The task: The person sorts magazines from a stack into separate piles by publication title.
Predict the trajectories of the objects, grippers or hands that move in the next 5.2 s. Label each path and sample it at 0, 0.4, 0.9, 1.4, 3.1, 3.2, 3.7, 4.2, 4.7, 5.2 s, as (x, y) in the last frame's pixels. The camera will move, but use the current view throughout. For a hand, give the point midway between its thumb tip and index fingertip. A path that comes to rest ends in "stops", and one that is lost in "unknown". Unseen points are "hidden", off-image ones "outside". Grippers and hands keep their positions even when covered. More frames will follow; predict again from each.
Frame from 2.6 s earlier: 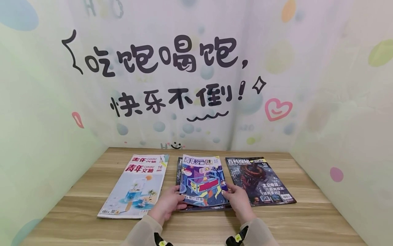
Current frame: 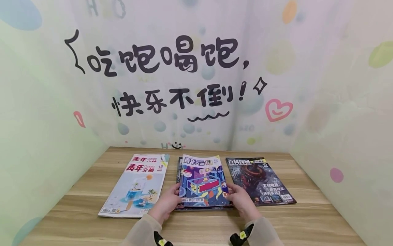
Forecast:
purple illustrated magazine: (203, 181) (201, 178) (185, 178) (156, 184) (135, 194) stops
left hand: (180, 191) (178, 188) (160, 190) (132, 196) (107, 201) (112, 196) (152, 189) (177, 185) (181, 184) (178, 188)
right hand: (226, 190) (223, 188) (207, 190) (181, 194) (152, 208) (156, 207) (183, 197) (213, 184) (225, 182) (225, 188)

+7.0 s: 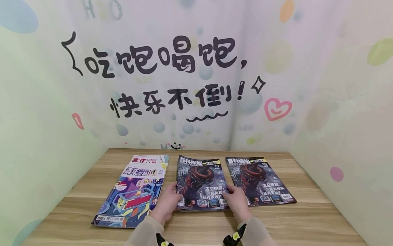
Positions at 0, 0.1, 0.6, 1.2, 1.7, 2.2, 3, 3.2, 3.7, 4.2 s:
dark science magazine: (201, 182) (201, 182) (201, 181) (202, 182) (202, 182) (202, 183) (203, 181) (207, 179) (230, 182) (252, 185)
left hand: (180, 188) (179, 189) (177, 188) (178, 187) (177, 187) (177, 188) (177, 187) (181, 187) (205, 189) (229, 192)
right hand: (224, 188) (225, 188) (225, 186) (225, 188) (226, 188) (226, 189) (228, 187) (233, 186) (256, 188) (280, 191)

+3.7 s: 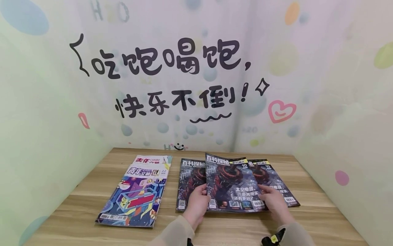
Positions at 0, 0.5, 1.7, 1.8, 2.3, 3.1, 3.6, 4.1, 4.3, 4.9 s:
dark science magazine: (232, 183) (255, 187) (264, 192) stops
dark science magazine: (195, 181) (195, 181) (195, 181) (195, 181) (195, 181) (205, 185) stops
left hand: (208, 190) (231, 193) (242, 196) (238, 194) (212, 188) (183, 184) (181, 188) (181, 189) (182, 188) (182, 185)
right hand: (259, 190) (283, 194) (284, 192) (278, 189) (243, 186) (225, 186) (226, 189) stops

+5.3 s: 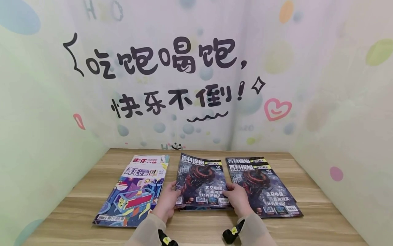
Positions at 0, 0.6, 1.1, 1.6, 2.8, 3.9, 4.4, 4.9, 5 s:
dark science magazine: (202, 180) (201, 180) (202, 182) (203, 182) (204, 181) (247, 189) (267, 197) stops
left hand: (178, 185) (178, 186) (179, 185) (178, 186) (180, 186) (224, 194) (241, 207) stops
right hand: (224, 187) (224, 184) (224, 184) (227, 186) (230, 186) (273, 195) unknown

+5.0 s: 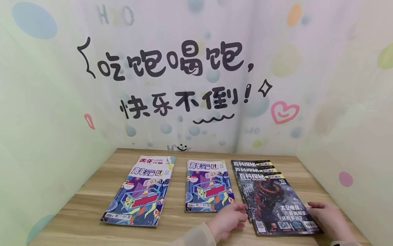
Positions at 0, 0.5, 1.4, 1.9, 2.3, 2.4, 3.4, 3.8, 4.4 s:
left hand: (247, 211) (229, 197) (191, 185) (189, 187) (189, 189) (189, 189) (190, 188) (189, 189) (187, 189)
right hand: (305, 205) (276, 189) (232, 183) (230, 188) (229, 191) (229, 191) (229, 190) stops

